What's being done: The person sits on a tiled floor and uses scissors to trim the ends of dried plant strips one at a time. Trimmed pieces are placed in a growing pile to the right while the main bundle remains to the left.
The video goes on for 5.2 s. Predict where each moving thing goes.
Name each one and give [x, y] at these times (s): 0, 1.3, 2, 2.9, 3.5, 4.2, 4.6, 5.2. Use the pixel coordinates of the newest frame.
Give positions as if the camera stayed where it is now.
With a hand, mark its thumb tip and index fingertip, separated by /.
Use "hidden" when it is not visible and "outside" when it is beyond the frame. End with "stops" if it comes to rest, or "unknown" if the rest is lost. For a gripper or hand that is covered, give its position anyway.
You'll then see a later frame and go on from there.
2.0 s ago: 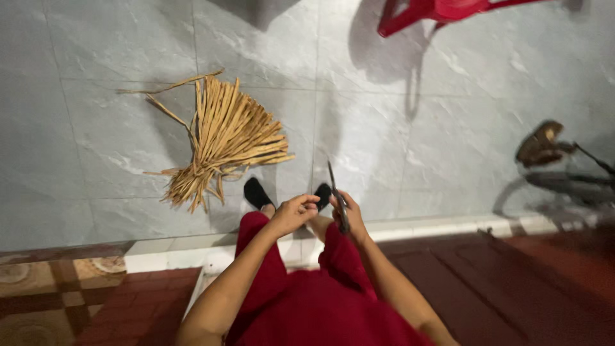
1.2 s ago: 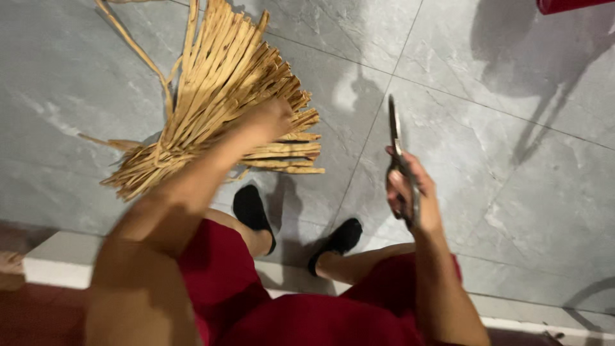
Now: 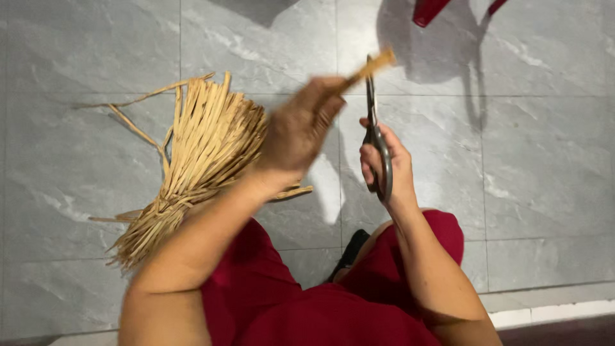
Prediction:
black metal scissors: [375, 136] [412, 119] [397, 123] [390, 135] [352, 159] stops
dried plant strip: [341, 88] [346, 193] [344, 197] [349, 200] [342, 207] [345, 214] [347, 217] [342, 217]
left hand: [342, 98]/[350, 83] [373, 150]/[375, 152] [364, 150]/[359, 143] [353, 153]/[354, 150] [335, 146]/[342, 148] [335, 147]/[341, 150] [334, 147]/[340, 151] [333, 152]/[339, 153]
right hand: [362, 146]/[363, 121] [381, 136]/[397, 101] [364, 137]/[384, 109] [356, 150]/[380, 118] [324, 188]/[354, 149] [320, 188]/[351, 146] [324, 185]/[347, 151] [325, 185]/[348, 154]

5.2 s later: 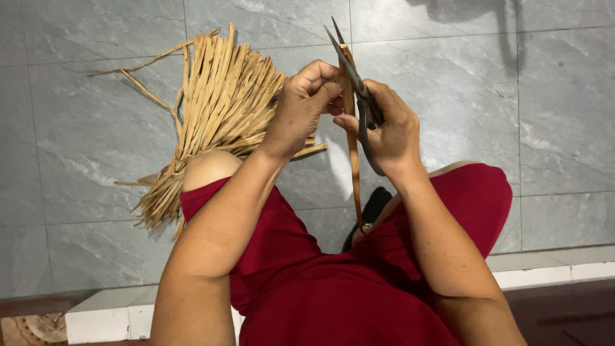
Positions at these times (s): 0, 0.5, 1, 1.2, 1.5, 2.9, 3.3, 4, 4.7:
black metal scissors: [361, 94] [368, 97] [358, 102] [352, 104] [347, 107] [334, 134] [353, 118] [366, 92] [444, 79]
dried plant strip: [353, 154] [350, 148] [339, 152] [335, 150] [332, 149] [318, 144] [323, 127] [335, 110] [429, 97]
left hand: [340, 80]/[347, 82] [337, 78]/[344, 83] [336, 78]/[338, 78] [331, 72]/[331, 70] [321, 67]/[326, 65] [297, 123]/[296, 112] [296, 144]/[277, 97] [302, 117]/[302, 91] [225, 96]/[227, 97]
right hand: [334, 121]/[357, 85] [344, 111]/[353, 99] [334, 121]/[344, 103] [329, 123]/[338, 103] [325, 126]/[334, 103] [321, 154]/[323, 132] [336, 137]/[343, 111] [351, 107]/[359, 84] [434, 103]/[447, 86]

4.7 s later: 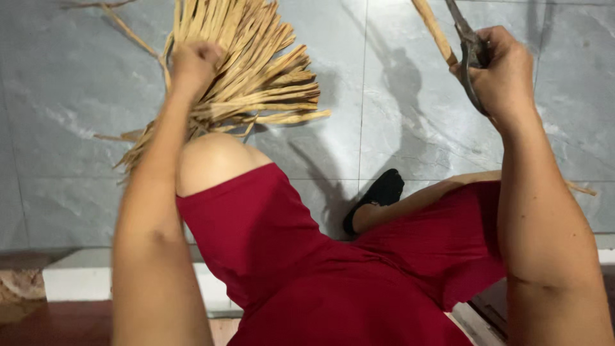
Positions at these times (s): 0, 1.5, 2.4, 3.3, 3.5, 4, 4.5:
black metal scissors: [468, 40] outside outside [348, 33] [344, 36] [341, 44] [340, 36]
dried plant strip: [450, 58] hidden [445, 108] stops
dried plant strip: hidden [363, 50] [343, 83] [329, 95] [334, 93] [325, 99] [317, 74]
left hand: [222, 43]/[223, 45] [347, 72]/[346, 74] [343, 34]/[345, 38] [330, 35]/[322, 24] [328, 34]/[319, 25] [322, 33]/[317, 29] [298, 13]/[300, 3]
right hand: [453, 68]/[470, 48] [419, 6]/outside [355, 12]/outside [313, 80]/[336, 24] [313, 79]/[336, 33] [316, 76]/[333, 52] [318, 68]/[321, 39]

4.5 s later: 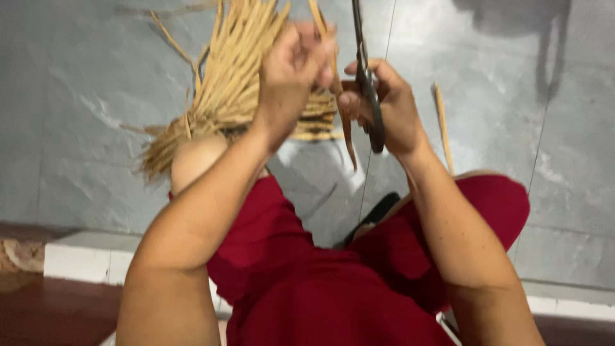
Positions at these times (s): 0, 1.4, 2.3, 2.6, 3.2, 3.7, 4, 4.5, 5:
black metal scissors: [363, 69] [527, 78] [498, 28] [481, 43] [436, 35] [434, 46] [389, 69] [381, 74] [377, 75]
dried plant strip: [340, 101] [478, 150] stops
dried plant strip: hidden hidden [395, 20] [366, 139] [347, 129] [359, 117] [346, 114] [348, 114] [349, 125]
left hand: [329, 45]/[332, 37] [318, 125]/[315, 122] [398, 30]/[388, 26] [402, 86]/[402, 85] [384, 80]/[387, 71] [369, 63]/[367, 53] [350, 48]/[359, 34] [351, 46]/[356, 35] [348, 48]/[353, 36]
right hand: [340, 94]/[346, 69] [508, 71]/[518, 68] [455, 51]/[481, 27] [428, 64]/[457, 33] [386, 63]/[416, 29] [389, 65]/[414, 38] [353, 115]/[380, 59] [342, 117]/[374, 63] [343, 110]/[370, 71]

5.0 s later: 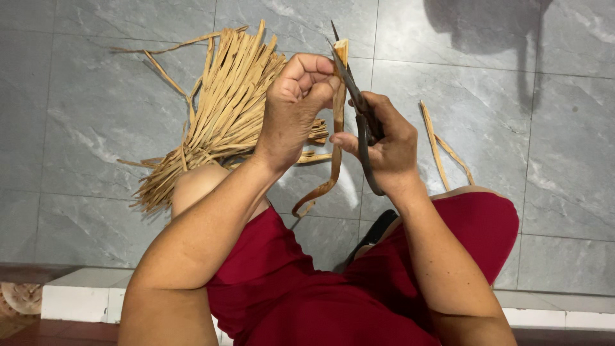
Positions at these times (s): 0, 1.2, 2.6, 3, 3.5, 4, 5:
black metal scissors: [359, 106] [354, 103] [559, 165] [563, 133] [531, 93] [460, 84] [404, 96]
dried plant strip: [336, 154] [338, 154] [507, 181] [424, 185] stops
dried plant strip: hidden hidden hidden [278, 158] [291, 152] [361, 157] [339, 165]
right hand: [329, 140]/[353, 101] [331, 129]/[346, 102] [549, 134]/[550, 117] [535, 134]/[546, 119] [495, 104]/[523, 79] [415, 98]/[435, 69] [358, 116]/[379, 86]

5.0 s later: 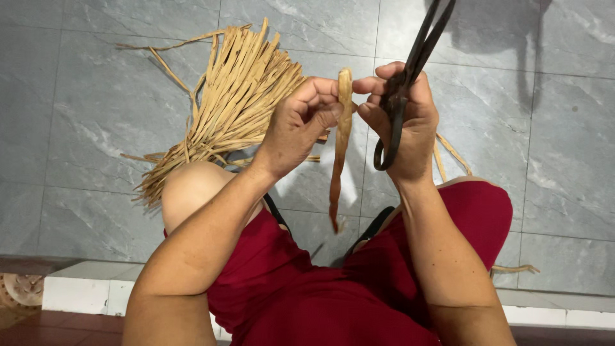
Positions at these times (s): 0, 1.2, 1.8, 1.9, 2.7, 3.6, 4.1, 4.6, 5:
black metal scissors: [404, 85] [385, 90] [375, 93] [369, 97] [358, 103] [346, 112] stops
dried plant strip: [339, 154] [344, 149] [348, 156] [343, 156] [335, 160] [333, 168] [326, 167] stops
left hand: [339, 110]/[343, 98] [335, 104]/[338, 92] [328, 95]/[331, 90] [324, 94]/[328, 89] [337, 101]/[333, 91] [320, 93]/[323, 86] stops
right hand: [359, 104]/[380, 75] [348, 106]/[370, 82] [341, 114]/[360, 84] [337, 121]/[356, 86] [331, 126]/[346, 99] [317, 142]/[342, 109] [317, 137]/[337, 109] [318, 136]/[335, 108] [318, 133]/[332, 112]

